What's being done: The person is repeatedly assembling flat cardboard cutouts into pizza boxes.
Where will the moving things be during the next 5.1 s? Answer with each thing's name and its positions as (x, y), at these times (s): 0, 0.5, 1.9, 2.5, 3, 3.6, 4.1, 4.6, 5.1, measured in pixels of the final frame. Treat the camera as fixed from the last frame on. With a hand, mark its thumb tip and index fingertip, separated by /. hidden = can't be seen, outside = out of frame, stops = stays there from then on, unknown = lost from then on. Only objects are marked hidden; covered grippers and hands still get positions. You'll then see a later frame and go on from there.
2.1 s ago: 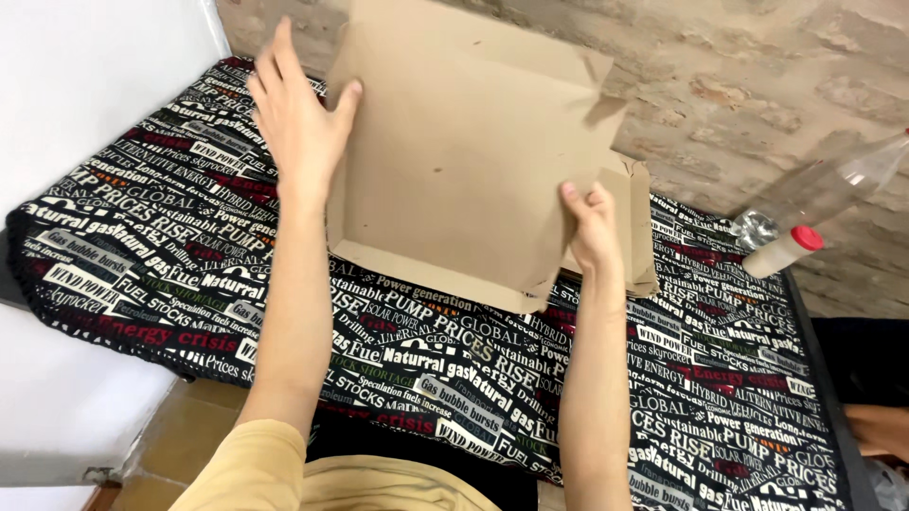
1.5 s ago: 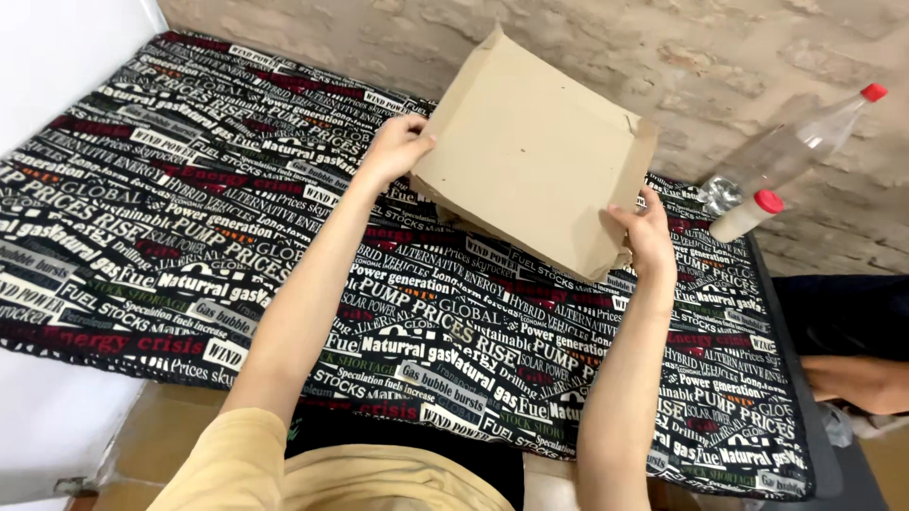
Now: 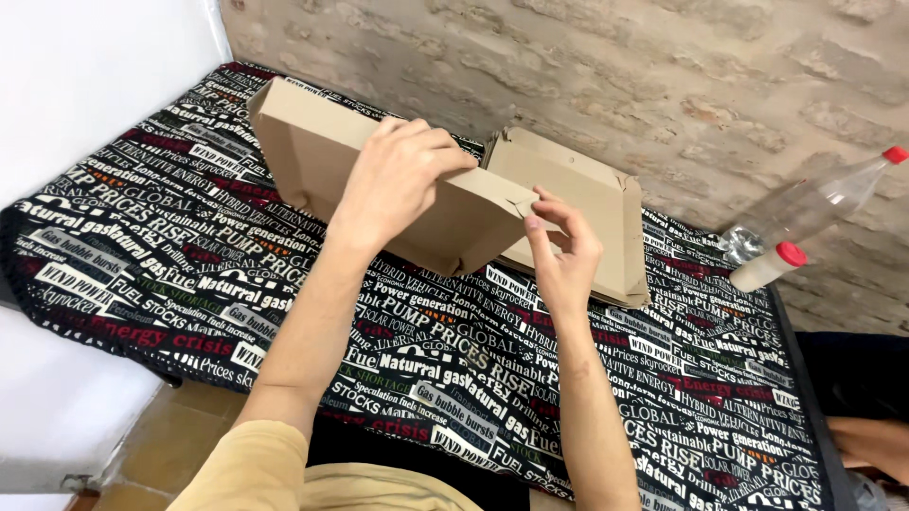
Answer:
folded cardboard pizza box tray: (391, 192) (379, 185) (512, 159) (566, 194) (568, 207) stops
left hand: (436, 161)/(465, 168) (471, 193)/(497, 188) (406, 119)/(348, 53) (484, 209)/(478, 194) (498, 225)/(488, 194) (487, 229)/(486, 205) (530, 271)/(543, 261) (535, 275)/(544, 256) (522, 275)/(541, 254)
right hand: (532, 216)/(535, 204) (508, 212)/(530, 205) (602, 199)/(602, 191) (633, 271)/(658, 247) (637, 285)/(644, 275) (629, 268)/(645, 289) (645, 255)/(650, 284) (659, 249)/(648, 276) (645, 247)/(647, 272)

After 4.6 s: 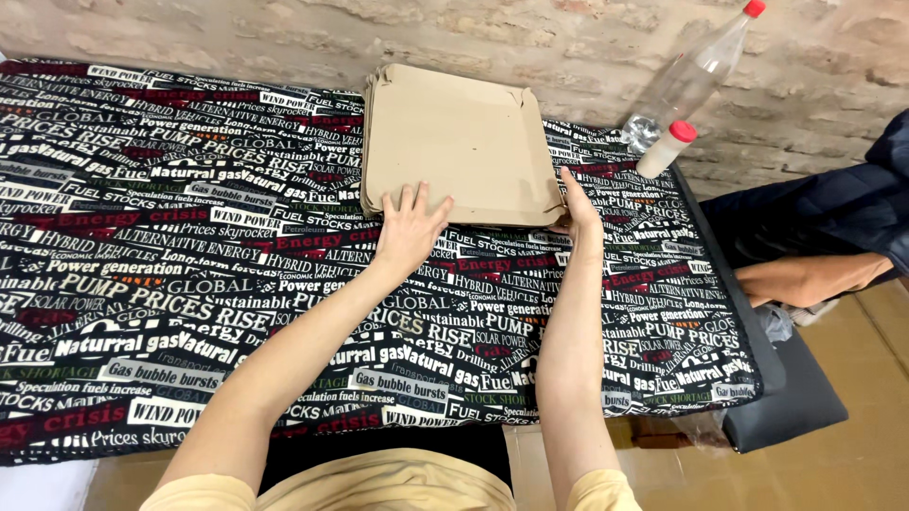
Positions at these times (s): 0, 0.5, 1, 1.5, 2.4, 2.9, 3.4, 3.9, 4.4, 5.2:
folded cardboard pizza box tray: (460, 145) (460, 145) (460, 145) (460, 145) (434, 118) hidden hidden hidden hidden hidden
stack of cardboard pizza box cutouts: (460, 156) (460, 156) (460, 156) (460, 156) (433, 136) (387, 100) (457, 88) (392, 111) (338, 187) (221, 73)
left hand: (446, 222)/(451, 200) (435, 226)/(448, 198) (432, 227)/(446, 199) (432, 229)/(443, 197) (422, 167)/(432, 157) (362, 118)/(351, 99) (301, 122)/(220, 74) (255, 82)/(207, 41) (217, 150)/(229, 151) outside/(33, 68)
right hand: (559, 161)/(558, 190) (548, 162)/(558, 186) (540, 168)/(558, 191) (570, 163)/(543, 193) (522, 144)/(509, 154) (463, 161)/(472, 142) (508, 175)/(523, 133) (481, 135)/(509, 126) (445, 162)/(434, 169) (359, 79)/(343, 73)

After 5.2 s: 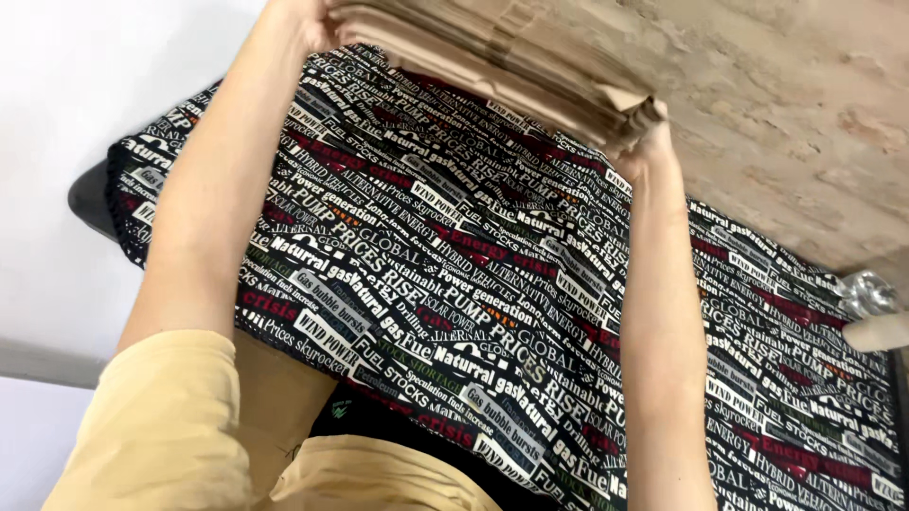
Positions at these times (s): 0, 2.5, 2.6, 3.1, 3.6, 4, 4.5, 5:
stack of cardboard pizza box cutouts: (497, 60) (467, 45) (463, 49) (483, 39) (408, 80) (409, 95) (417, 98) (395, 111)
cardboard pizza box cutout with flaps: hidden hidden hidden hidden (414, 60) (407, 84) (417, 90) (396, 104)
right hand: (610, 104)/(595, 94) (568, 80)/(559, 86) (563, 78)/(554, 87) (561, 57)/(542, 50) (503, 125)/(505, 107) (489, 150)/(520, 145) (460, 172)/(478, 169) (477, 202)/(490, 176)

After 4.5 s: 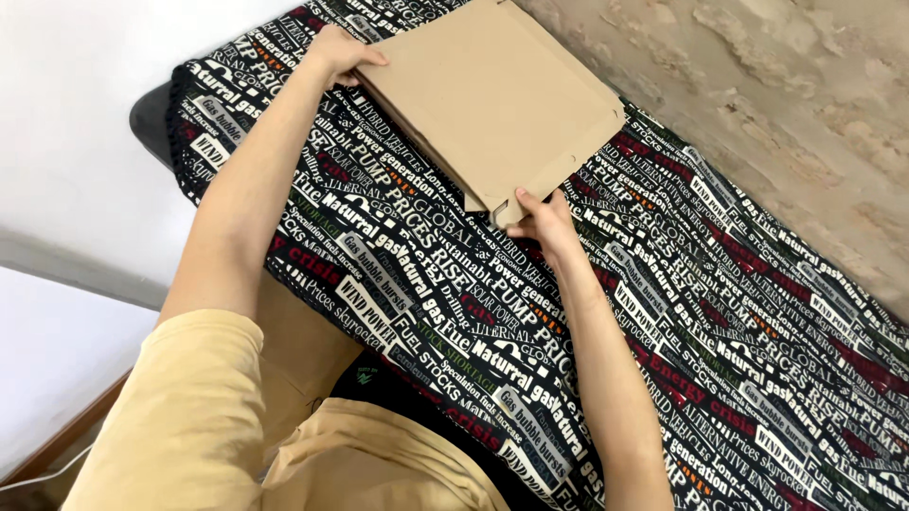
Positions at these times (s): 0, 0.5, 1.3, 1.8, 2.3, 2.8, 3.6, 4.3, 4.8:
stack of cardboard pizza box cutouts: (490, 111) (449, 120) stops
cardboard pizza box cutout with flaps: (493, 106) (466, 130) (466, 130) (466, 130) (466, 130) (466, 130) (466, 130) (460, 79) (782, 268)
left hand: (388, 63)/(374, 57) (477, 161)/(479, 141) (392, 122)/(346, 75) (393, 119)/(352, 78) (404, 132)/(415, 130) (453, 154)/(453, 132) (459, 198)/(464, 148) (453, 113)/(487, 105) outside
right hand: (519, 189)/(538, 183) (530, 224)/(550, 196) (569, 177)/(562, 192) (600, 178)/(569, 176) (515, 185)/(544, 163) (545, 169)/(549, 136) (547, 159)/(548, 146) (546, 142)/(540, 107) outside/(905, 278)

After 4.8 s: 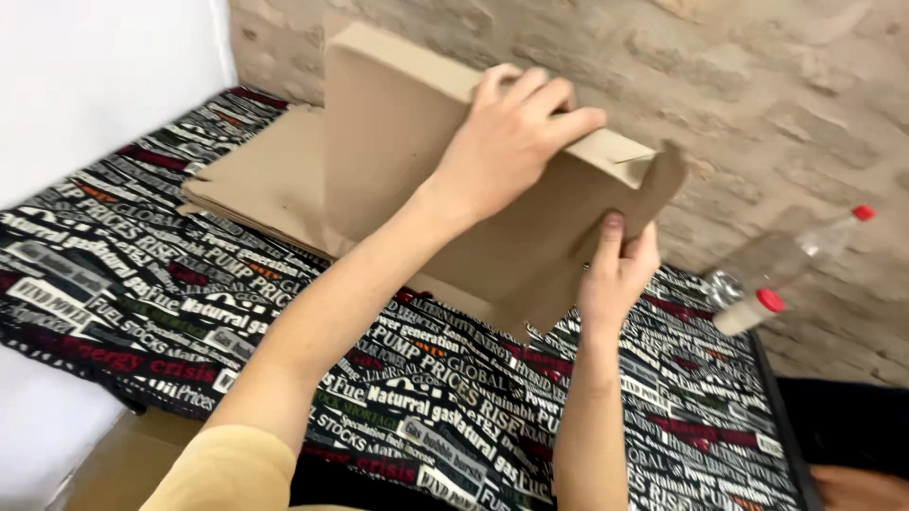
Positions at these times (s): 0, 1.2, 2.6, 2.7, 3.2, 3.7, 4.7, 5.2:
cardboard pizza box cutout with flaps: (476, 192) (475, 251) (529, 247) (523, 249) (519, 246) (510, 243) (548, 261) (538, 253)
left hand: (551, 125)/(589, 122) (578, 247)/(590, 235) (580, 230)/(604, 230) (590, 237)/(607, 240) (600, 242)/(598, 248) (580, 242)/(599, 231) (486, 181)/(505, 164) (546, 201)/(564, 198)
right hand: (612, 215)/(609, 216) (606, 271)/(610, 229) (641, 259)/(629, 239) (642, 263)/(630, 240) (623, 271)/(616, 239) (589, 292)/(631, 225) (661, 261)/(647, 243) (621, 279)/(657, 219)

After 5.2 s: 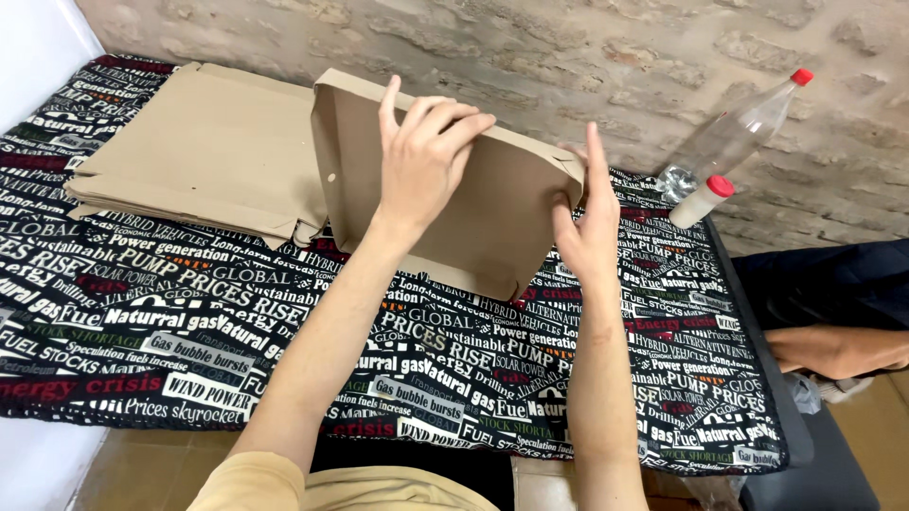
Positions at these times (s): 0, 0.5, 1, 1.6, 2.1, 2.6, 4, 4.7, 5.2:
cardboard pizza box cutout with flaps: (447, 192) (492, 131) (431, 174) (425, 175) (431, 176) (443, 156) (585, 235) (591, 227) (591, 227)
left hand: (471, 128)/(489, 121) (359, 76)/(363, 60) (495, 144)/(520, 141) (529, 166)/(536, 169) (453, 138)/(479, 114) (345, 147)/(330, 122) (361, 246)/(364, 221) (343, 214)/(320, 208) (319, 200)/(319, 191)
right hand: (564, 198)/(589, 126) (620, 172)/(624, 156) (575, 179)/(559, 156) (566, 191)/(547, 151) (541, 207)/(546, 161) (502, 254)/(499, 236) (506, 265)/(522, 214) (474, 252)/(474, 233) (470, 251)/(469, 234)

